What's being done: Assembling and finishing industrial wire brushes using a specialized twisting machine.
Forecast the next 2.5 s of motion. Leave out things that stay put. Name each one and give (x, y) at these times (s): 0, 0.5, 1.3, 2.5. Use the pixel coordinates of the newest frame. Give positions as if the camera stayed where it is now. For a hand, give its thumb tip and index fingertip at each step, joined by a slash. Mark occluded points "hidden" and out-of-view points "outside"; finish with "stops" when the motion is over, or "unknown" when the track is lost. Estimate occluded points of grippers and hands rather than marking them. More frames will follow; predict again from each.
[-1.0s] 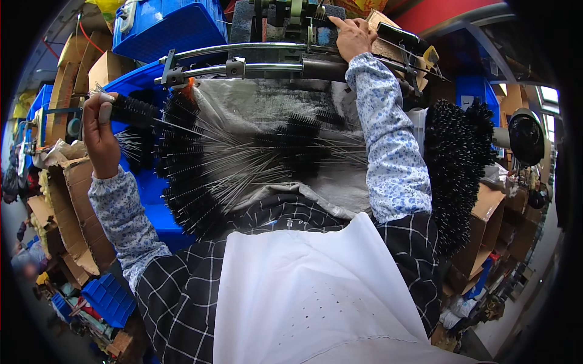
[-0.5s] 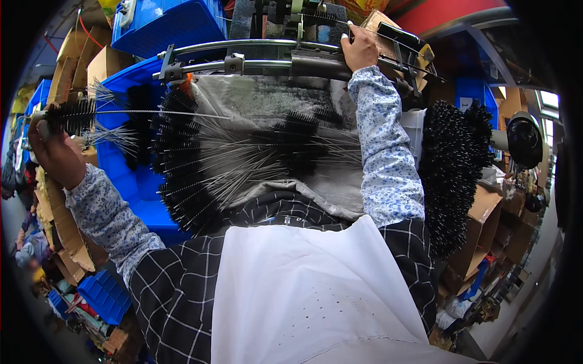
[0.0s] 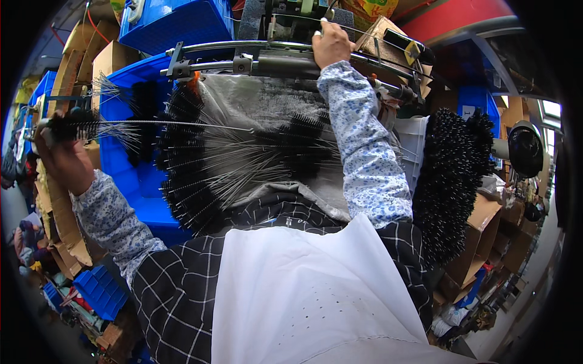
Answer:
black bristle brush with wire stem: (82, 125) (96, 105) (273, 81) (325, 20)
black bristle brush with wire stem: (296, 19) (325, 25) hidden hidden
sliding metal machine carriage: (288, 63) (328, 68) (338, 71) (325, 68)
left hand: (48, 134)/(47, 123) (66, 114)/(65, 103) (231, 81)/(238, 83) (86, 89)/(91, 81)
right hand: (320, 33)/(324, 23) (351, 38)/(355, 30) (295, 85)/(288, 84) (350, 41)/(358, 29)

